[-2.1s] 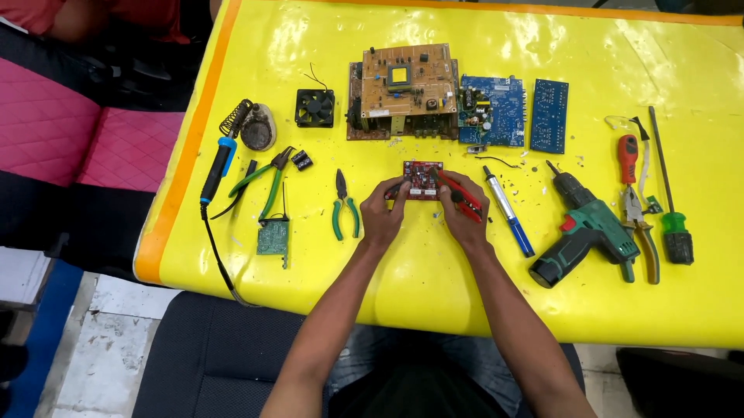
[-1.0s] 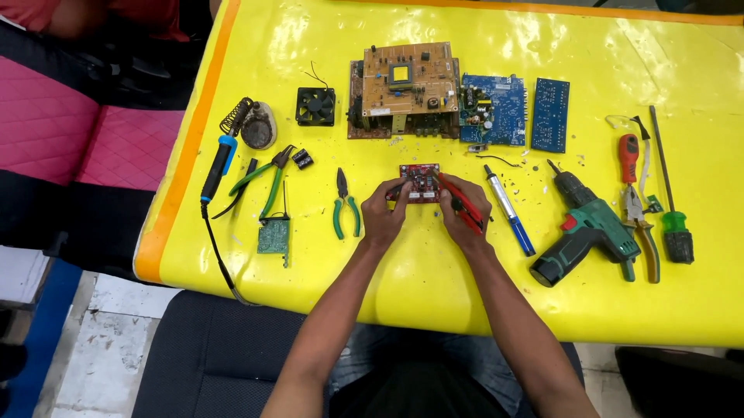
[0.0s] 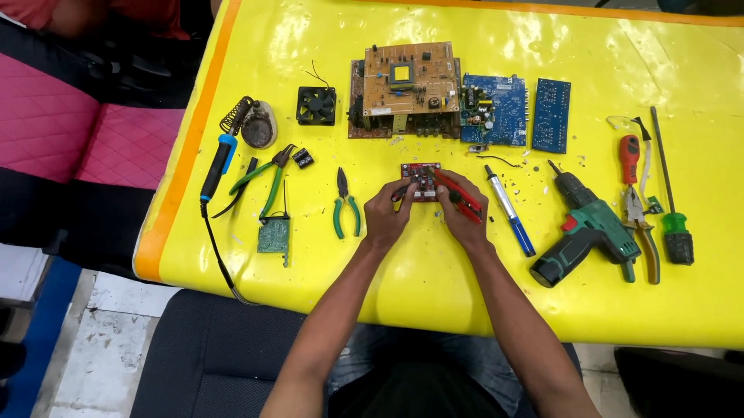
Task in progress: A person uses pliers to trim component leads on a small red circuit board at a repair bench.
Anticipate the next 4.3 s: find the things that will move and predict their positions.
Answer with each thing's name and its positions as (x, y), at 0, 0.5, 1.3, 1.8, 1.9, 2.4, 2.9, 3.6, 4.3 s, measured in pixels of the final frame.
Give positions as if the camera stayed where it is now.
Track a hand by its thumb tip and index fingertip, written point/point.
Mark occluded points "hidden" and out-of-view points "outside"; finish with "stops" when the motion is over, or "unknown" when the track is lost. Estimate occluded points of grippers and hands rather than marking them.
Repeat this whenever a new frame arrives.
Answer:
red utility knife: (458, 194) (460, 193) (471, 199) (473, 199) (472, 199) (467, 198) (458, 203) (475, 213) (475, 213)
small dark screwdriver: (401, 190) (401, 190) (395, 192) (392, 195) (390, 195) (392, 200) (390, 200) (389, 188) (384, 183)
left hand: (415, 187)/(409, 182) (415, 187)/(409, 181) (409, 186)/(403, 181) (405, 186)/(401, 182) (404, 187)/(400, 183) (406, 196)/(402, 190) (405, 197)/(401, 189) (388, 193)/(390, 187) (385, 190)/(379, 191)
right hand: (440, 188)/(440, 172) (441, 185)/(440, 170) (455, 192)/(454, 182) (457, 191)/(455, 181) (457, 191)/(456, 181) (455, 189)/(455, 178) (464, 194)/(458, 186) (427, 205)/(420, 168) (446, 171)/(437, 169)

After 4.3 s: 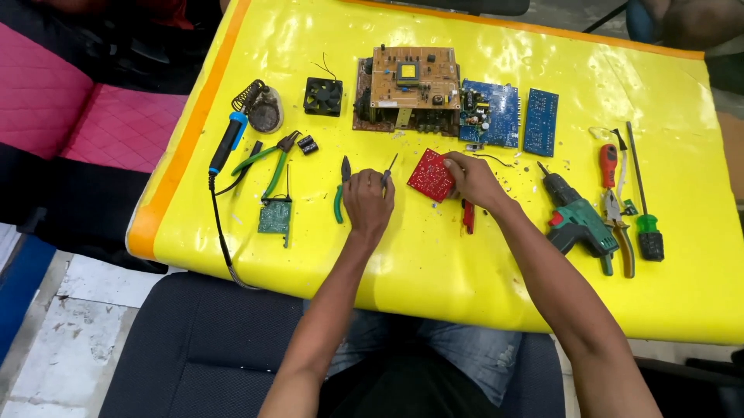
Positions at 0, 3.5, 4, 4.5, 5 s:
red utility knife: (468, 207) (468, 207) (468, 207) (468, 207) (478, 195)

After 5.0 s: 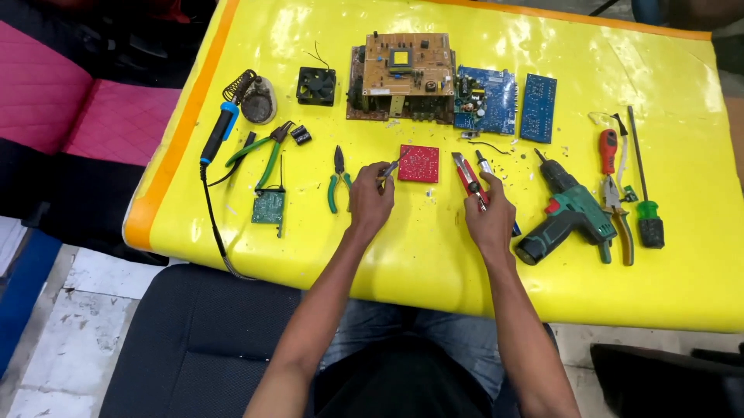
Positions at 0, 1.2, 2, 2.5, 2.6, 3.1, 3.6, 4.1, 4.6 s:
red utility knife: (470, 181) (457, 173) (458, 177) (447, 163) (433, 176) (423, 166) (420, 167) (462, 175) (458, 183)
left hand: (390, 178)/(388, 166) (402, 177)/(397, 166) (398, 175)/(395, 164) (403, 176)/(402, 165) (404, 175)/(403, 165) (405, 177)/(405, 165) (410, 174)/(404, 161) (406, 170)/(401, 159) (403, 170)/(397, 160)
right hand: (474, 200)/(482, 176) (461, 176)/(457, 159) (447, 178)/(458, 166) (429, 168)/(437, 147) (415, 174)/(422, 153) (413, 171)/(418, 153) (411, 174)/(419, 154) (453, 167)/(463, 165) (443, 175)/(450, 166)

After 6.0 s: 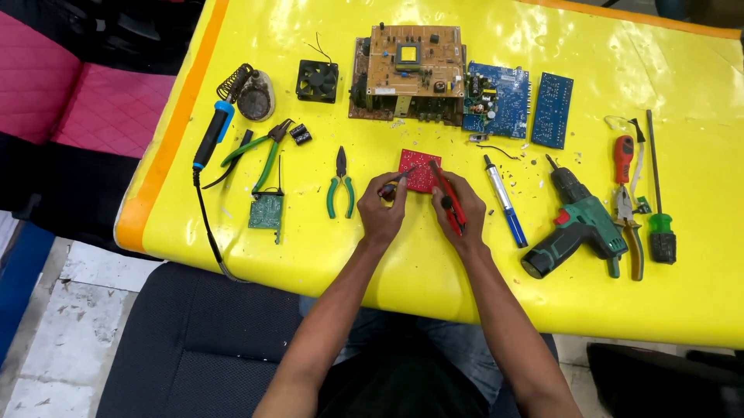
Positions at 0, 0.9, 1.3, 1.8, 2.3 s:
red utility knife: (449, 199) (457, 172) (453, 191) stops
small dark screwdriver: (394, 185) (402, 172) (400, 172) (402, 169) (401, 176)
left hand: (406, 181)/(400, 175) (414, 172)/(408, 167) (410, 171)/(403, 165) (416, 166)/(414, 158) (413, 170)/(413, 159)
right hand: (433, 191)/(440, 176) (435, 167)/(445, 148) (436, 182)/(441, 166) stops

